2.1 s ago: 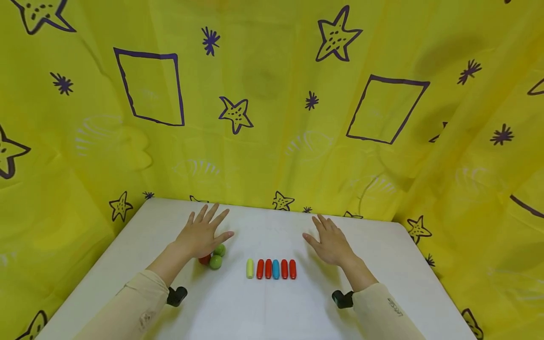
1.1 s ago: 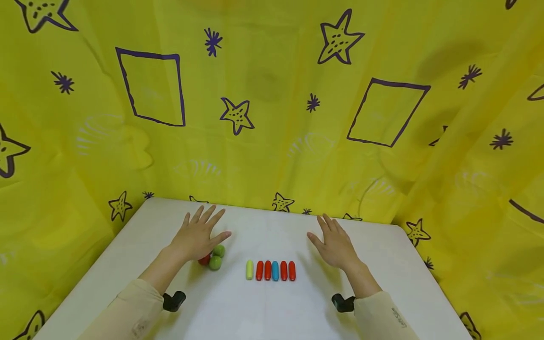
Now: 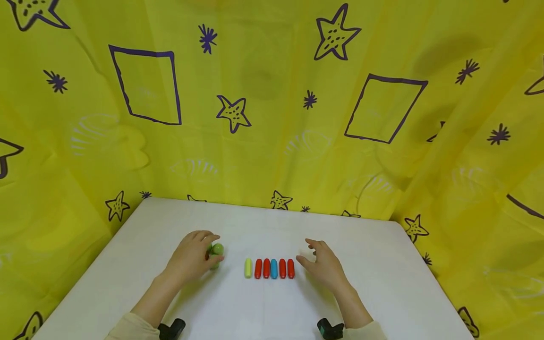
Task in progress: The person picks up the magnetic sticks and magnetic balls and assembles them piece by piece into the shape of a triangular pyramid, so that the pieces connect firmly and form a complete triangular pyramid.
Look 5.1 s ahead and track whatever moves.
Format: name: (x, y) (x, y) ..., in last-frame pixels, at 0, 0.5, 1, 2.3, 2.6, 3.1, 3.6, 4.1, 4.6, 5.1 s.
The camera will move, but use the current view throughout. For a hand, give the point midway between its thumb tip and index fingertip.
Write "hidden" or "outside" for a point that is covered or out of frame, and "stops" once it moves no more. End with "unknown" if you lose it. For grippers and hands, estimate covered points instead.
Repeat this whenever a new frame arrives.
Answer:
green magnetic ball: hidden (213, 260) (214, 260) (252, 254) (257, 254) (260, 255) (262, 257) (262, 257) (259, 254) (257, 251)
red magnetic stick: (291, 268) (291, 268) (290, 268) (290, 255) (285, 253) (284, 255) (279, 258) (278, 258) (275, 254) (272, 247)
left hand: (223, 249) (220, 260) (220, 262) (258, 257) (264, 256) (266, 258) (269, 259) (269, 258) (267, 256) (264, 254)
right hand: (306, 250) (298, 264) (294, 266) (293, 258) (289, 255) (287, 257) stops

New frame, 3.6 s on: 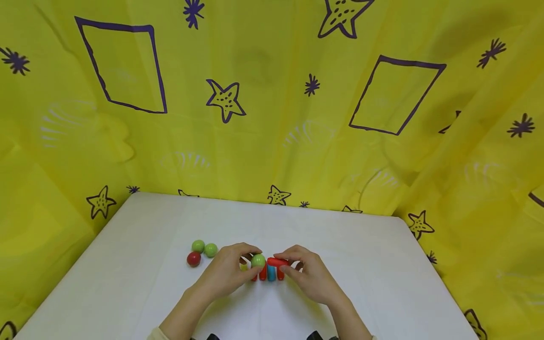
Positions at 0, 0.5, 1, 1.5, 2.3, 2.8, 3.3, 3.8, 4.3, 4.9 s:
green magnetic ball: (258, 261) (258, 260) (255, 258) (252, 255) (251, 253) (251, 253) (251, 252) (251, 252) (255, 255) (258, 259)
red magnetic stick: (277, 262) (275, 261) (273, 257) (269, 249) (268, 247) (267, 245) (265, 241) (264, 239) (267, 241) (270, 246)
red magnetic stick: (280, 274) (280, 274) (280, 274) (280, 274) (283, 271) (289, 266) (287, 260) (281, 260) (278, 261) (276, 264)
left hand: (266, 262) (266, 261) (263, 259) (260, 257) (259, 256) (259, 254) (259, 253) (259, 252) (262, 255) (265, 260)
right hand: (280, 264) (279, 262) (282, 257) (283, 260) (284, 272) (291, 271) (289, 262) (282, 261) (278, 263) (276, 266)

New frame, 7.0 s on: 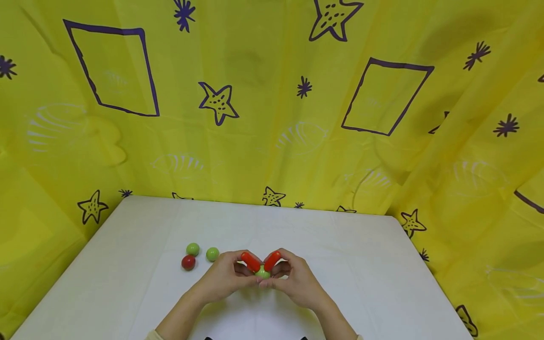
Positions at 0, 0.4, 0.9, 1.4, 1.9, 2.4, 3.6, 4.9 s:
green magnetic ball: (263, 273) (264, 273) (269, 269) (270, 269) (270, 269) (270, 268) (274, 265) (281, 263)
green magnetic ball: (212, 254) (212, 254) (212, 254) (212, 254) (212, 254) (213, 255) (234, 251) (245, 260)
red magnetic stick: (251, 262) (251, 261) (256, 259) (257, 258) (257, 258) (257, 258) (259, 259) (263, 262)
red magnetic stick: (272, 261) (273, 260) (276, 257) (278, 256) (278, 256) (278, 255) (277, 252) (276, 249)
left hand: (265, 276) (265, 276) (253, 264) (234, 251) (221, 251) (220, 256) (244, 250) (253, 261)
right hand: (266, 278) (267, 275) (269, 268) (271, 267) (272, 268) (272, 267) (273, 268) (280, 264)

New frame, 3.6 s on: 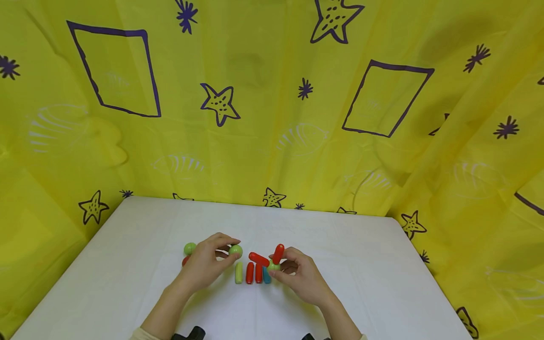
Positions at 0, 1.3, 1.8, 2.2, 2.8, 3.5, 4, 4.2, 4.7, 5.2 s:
green magnetic ball: (275, 266) (282, 263) (282, 277) (283, 289) stops
green magnetic ball: (235, 251) (246, 261) (247, 280) (248, 292) (249, 292) (248, 293) stops
red magnetic stick: (259, 260) (264, 262) (265, 280) (265, 293) stops
red magnetic stick: (278, 253) (277, 250) (275, 264) (276, 277) (278, 273) (275, 275) stops
yellow-green magnetic stick: (239, 273) (239, 273) hidden hidden hidden (240, 268) (241, 264) (246, 265) (252, 276) (255, 277)
left hand: (244, 251) (254, 262) (256, 282) (257, 296) (249, 275) (245, 271) (247, 262) (253, 262) (260, 278) (263, 279)
right hand: (274, 269) (280, 265) (284, 280) (284, 293) stops

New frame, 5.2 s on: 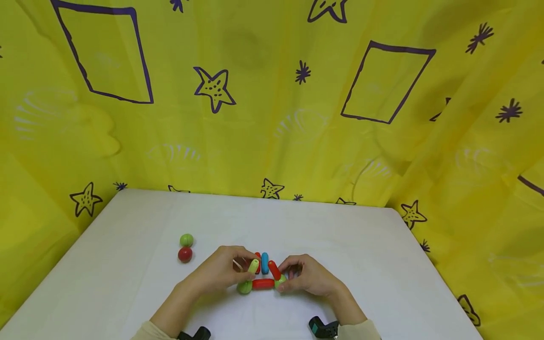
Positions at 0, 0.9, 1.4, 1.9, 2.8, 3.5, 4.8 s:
green magnetic ball: (186, 241) (186, 241) (186, 241) (186, 241) hidden (187, 237) (265, 258)
left hand: (261, 271) (261, 268) (249, 254) (248, 257) (206, 231) (194, 236) (273, 259)

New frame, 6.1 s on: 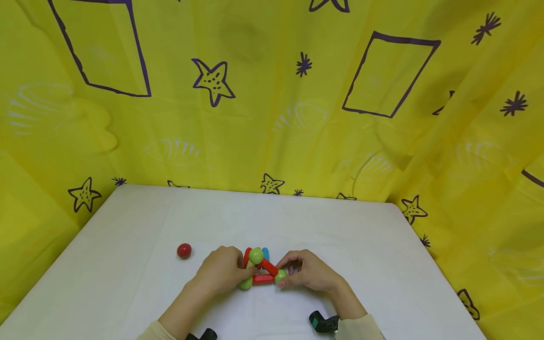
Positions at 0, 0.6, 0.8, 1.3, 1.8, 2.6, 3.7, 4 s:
green magnetic ball: (281, 277) (282, 277) (281, 277) (281, 277) (282, 277) (280, 276) (276, 269) (276, 264)
green magnetic ball: (246, 283) (246, 284) (245, 284) (245, 287) (246, 287) (246, 288) (242, 271) (243, 266)
green magnetic ball: (257, 256) (256, 257) (256, 258) (257, 261) (261, 257) (262, 253) (260, 307) (261, 300)
red magnetic stick: (264, 280) (264, 280) (264, 281) (264, 282) (264, 282) (263, 283) (259, 271) (260, 266)
red magnetic stick: (269, 267) (270, 268) (270, 269) (270, 271) (272, 268) (272, 266) (269, 287) (269, 281)
yellow-green magnetic stick: (250, 266) (249, 267) (250, 268) (252, 267) (255, 265) (256, 266) (251, 288) (252, 283)
left hand: (252, 275) (255, 275) (255, 275) (266, 267) (270, 266) (263, 272) (246, 279) (247, 271)
right hand: (282, 280) (282, 280) (282, 280) (282, 281) (282, 280) (283, 280) (277, 270) (278, 264)

